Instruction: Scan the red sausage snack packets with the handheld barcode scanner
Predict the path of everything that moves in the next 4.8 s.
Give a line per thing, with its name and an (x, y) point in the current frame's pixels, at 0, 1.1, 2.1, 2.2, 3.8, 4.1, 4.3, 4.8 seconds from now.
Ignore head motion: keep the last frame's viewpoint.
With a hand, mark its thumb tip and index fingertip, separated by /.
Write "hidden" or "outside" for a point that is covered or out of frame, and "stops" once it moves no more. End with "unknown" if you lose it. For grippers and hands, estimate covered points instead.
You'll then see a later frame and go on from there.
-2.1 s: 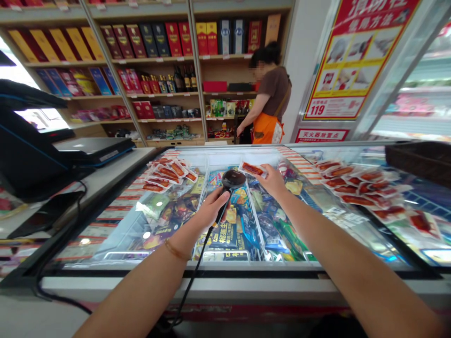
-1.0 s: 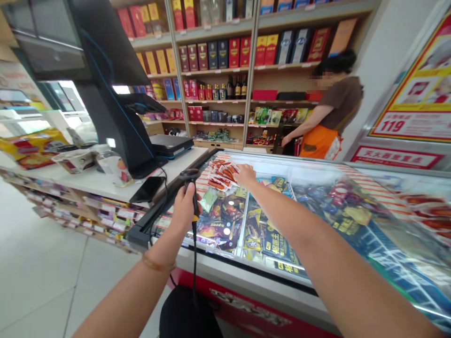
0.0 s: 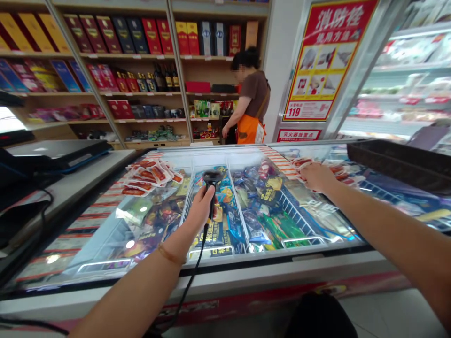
black handheld barcode scanner: (211, 183) (206, 186) (212, 182) (201, 180) (209, 179) stops
red sausage snack packet: (303, 170) (228, 183) (235, 167) (234, 167) hidden hidden hidden hidden
left hand: (216, 186)/(214, 193) (210, 183)/(209, 192) (213, 185)/(213, 191) (206, 182)/(205, 189) (214, 180)/(213, 188) stops
right hand: (299, 174)/(302, 177) (235, 184)/(234, 177) (239, 172)/(243, 167) (238, 172)/(242, 168) (303, 165)/(303, 161) unknown

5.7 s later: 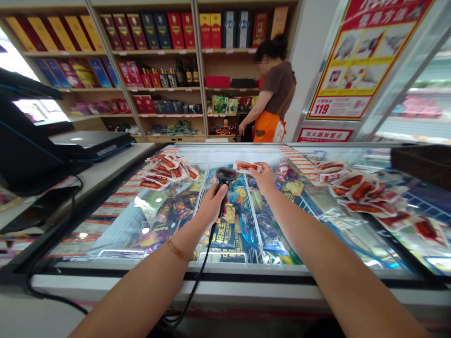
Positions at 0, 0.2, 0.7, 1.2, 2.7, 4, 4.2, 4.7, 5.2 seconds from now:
black handheld barcode scanner: (225, 180) (228, 180) (228, 181) (195, 171) (218, 171) (226, 182) (227, 182) (227, 181) (231, 181)
red sausage snack packet: hidden hidden hidden hidden hidden (249, 176) (249, 175) (254, 171) (254, 168)
left hand: (229, 184)/(226, 193) (231, 186)/(227, 194) (232, 186)/(228, 194) (198, 169)/(201, 182) (220, 171)/(221, 182) (230, 184)/(227, 193) (232, 184)/(229, 193) (231, 185)/(228, 192) (232, 189)/(229, 194)
right hand: (251, 169)/(254, 165) (251, 169)/(255, 166) (250, 169)/(254, 165) (241, 163)/(243, 161) (288, 174)/(285, 170) (258, 173)/(259, 172) (258, 174)/(261, 176) (261, 175)/(259, 170) (262, 173)/(260, 169)

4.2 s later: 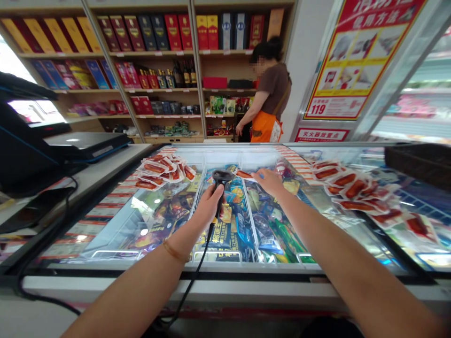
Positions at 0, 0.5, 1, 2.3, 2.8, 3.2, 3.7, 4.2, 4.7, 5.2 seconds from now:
black handheld barcode scanner: (221, 182) (221, 181) (224, 181) (91, 176) (133, 170) (205, 174) (211, 182) (211, 183) (208, 182) (216, 182)
red sausage snack packet: hidden hidden hidden hidden hidden hidden (319, 172) (235, 182) (244, 178) (244, 172)
left hand: (226, 184)/(223, 193) (224, 185)/(222, 192) (225, 188)/(223, 193) (93, 176)/(105, 189) (135, 170)/(145, 181) (209, 174)/(210, 186) (215, 183)/(214, 192) (214, 184)/(212, 193) (211, 182)/(211, 190) (217, 188)/(218, 194)

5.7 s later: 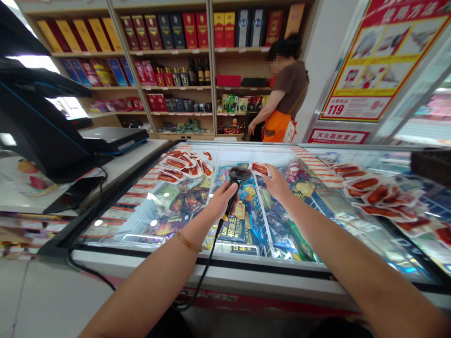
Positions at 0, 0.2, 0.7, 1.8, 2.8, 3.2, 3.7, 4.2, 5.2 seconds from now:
black handheld barcode scanner: (238, 178) (220, 174) (132, 178) (240, 175) (232, 179) (233, 177) (235, 177) (225, 172) (124, 171)
red sausage snack packet: (260, 169) (254, 170) (186, 153) hidden hidden hidden hidden hidden hidden
red sausage snack packet: hidden hidden hidden hidden (250, 174) (252, 167) (252, 168) (252, 166) (196, 157)
left hand: (240, 183)/(239, 189) (226, 173)/(224, 184) (134, 176)/(143, 188) (243, 180)/(239, 186) (237, 179)/(234, 186) (237, 179)/(234, 186) (238, 181)/(235, 186) (230, 175)/(227, 183) (127, 168)/(137, 179)
right hand: (263, 175)/(261, 165) (258, 175)/(256, 165) (186, 152)/(187, 149) unknown

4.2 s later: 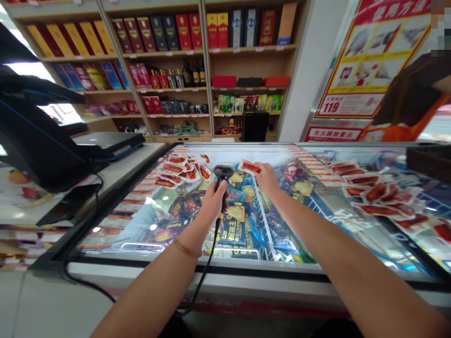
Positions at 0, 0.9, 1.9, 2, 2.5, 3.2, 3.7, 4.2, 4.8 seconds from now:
black handheld barcode scanner: (223, 177) (120, 179) (234, 180) stops
red sausage snack packet: (250, 168) (194, 161) hidden hidden hidden hidden hidden hidden hidden
red sausage snack packet: hidden hidden (356, 177) (352, 175) (252, 177) (252, 172) stops
left hand: (228, 179)/(226, 187) (123, 177)/(134, 187) (239, 183)/(236, 190) (239, 184)/(235, 190) (237, 184)/(234, 190) stops
right hand: (256, 173)/(253, 165) (198, 160)/(199, 153) unknown

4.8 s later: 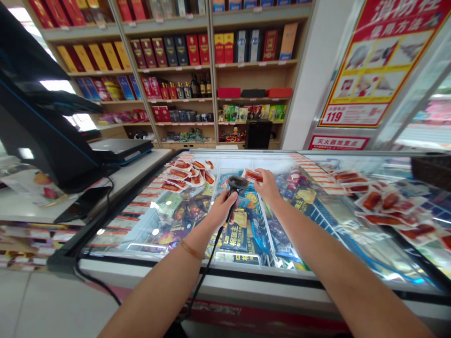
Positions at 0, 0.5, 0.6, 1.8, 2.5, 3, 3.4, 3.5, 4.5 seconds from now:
black handheld barcode scanner: (237, 187) (159, 178) (153, 179) (238, 183) (229, 183) (230, 183) (240, 186) (240, 186) (130, 176)
red sausage snack packet: (254, 176) (209, 164) (205, 162) hidden hidden hidden hidden hidden hidden
red sausage snack packet: hidden hidden hidden (348, 178) (246, 185) (254, 181) (255, 178) (255, 178) (197, 166)
left hand: (239, 191)/(236, 198) (165, 178)/(168, 189) (158, 178)/(162, 189) (241, 184)/(240, 195) (234, 183)/(232, 192) (234, 183)/(232, 192) (242, 189)/(240, 196) (242, 190)/(241, 197) (134, 174)/(140, 184)
right hand: (257, 182)/(254, 172) (217, 168)/(216, 164) (213, 167)/(212, 163) (346, 184)/(346, 188) (243, 184)/(243, 182) (255, 186)/(254, 180) (256, 183)/(257, 177) (256, 183)/(257, 177) (197, 171)/(196, 164)

